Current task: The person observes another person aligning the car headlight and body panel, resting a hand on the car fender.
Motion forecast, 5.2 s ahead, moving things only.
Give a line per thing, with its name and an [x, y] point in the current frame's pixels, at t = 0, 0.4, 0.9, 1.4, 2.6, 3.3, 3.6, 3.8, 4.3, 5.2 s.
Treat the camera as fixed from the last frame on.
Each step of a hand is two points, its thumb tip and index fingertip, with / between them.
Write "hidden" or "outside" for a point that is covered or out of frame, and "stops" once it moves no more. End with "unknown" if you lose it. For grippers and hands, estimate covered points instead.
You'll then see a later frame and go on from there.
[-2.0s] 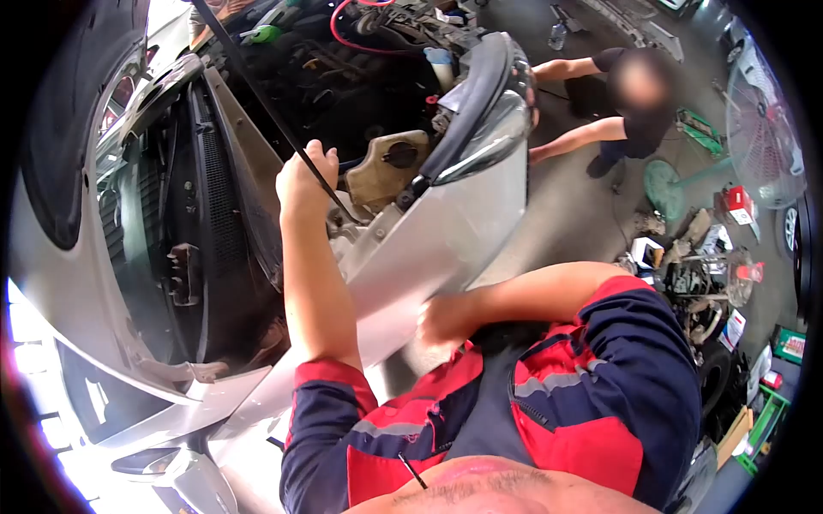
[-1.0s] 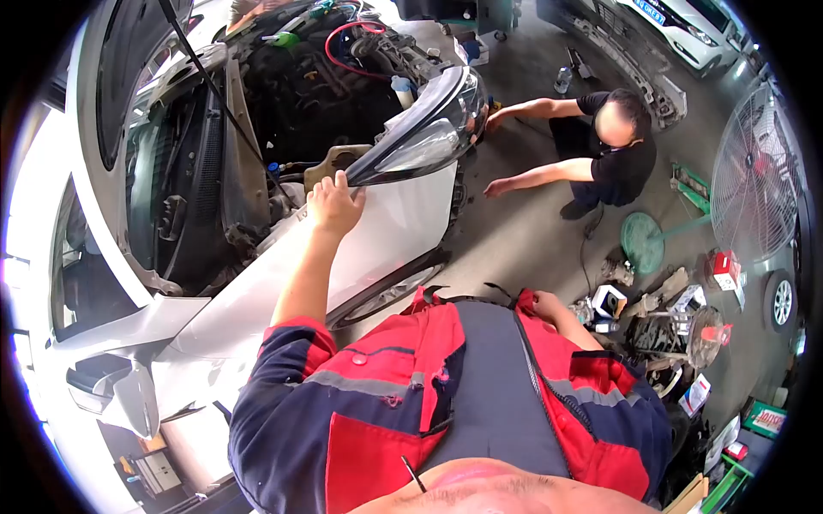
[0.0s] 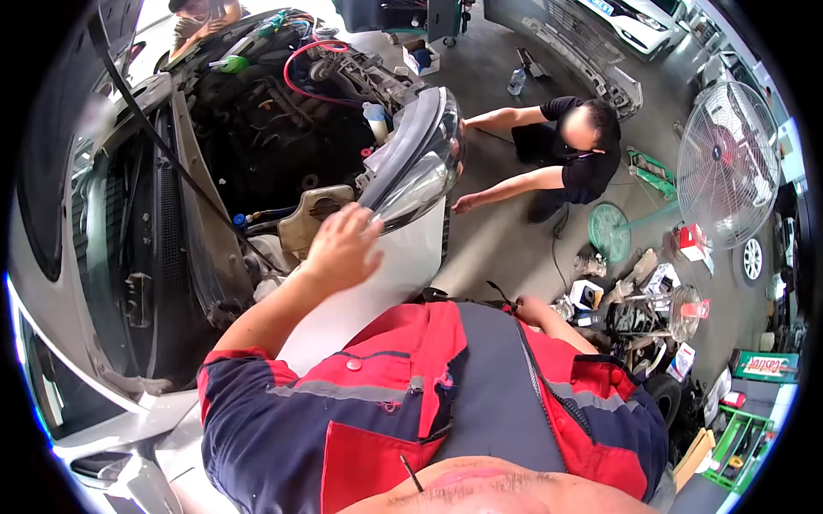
left hand: [378, 253]/[376, 223] [391, 291]/[401, 273] stops
right hand: [514, 307]/[517, 306] [498, 319]/[502, 317] [492, 331]/[494, 330] [492, 344]/[491, 340] [492, 339]/[491, 333] stops

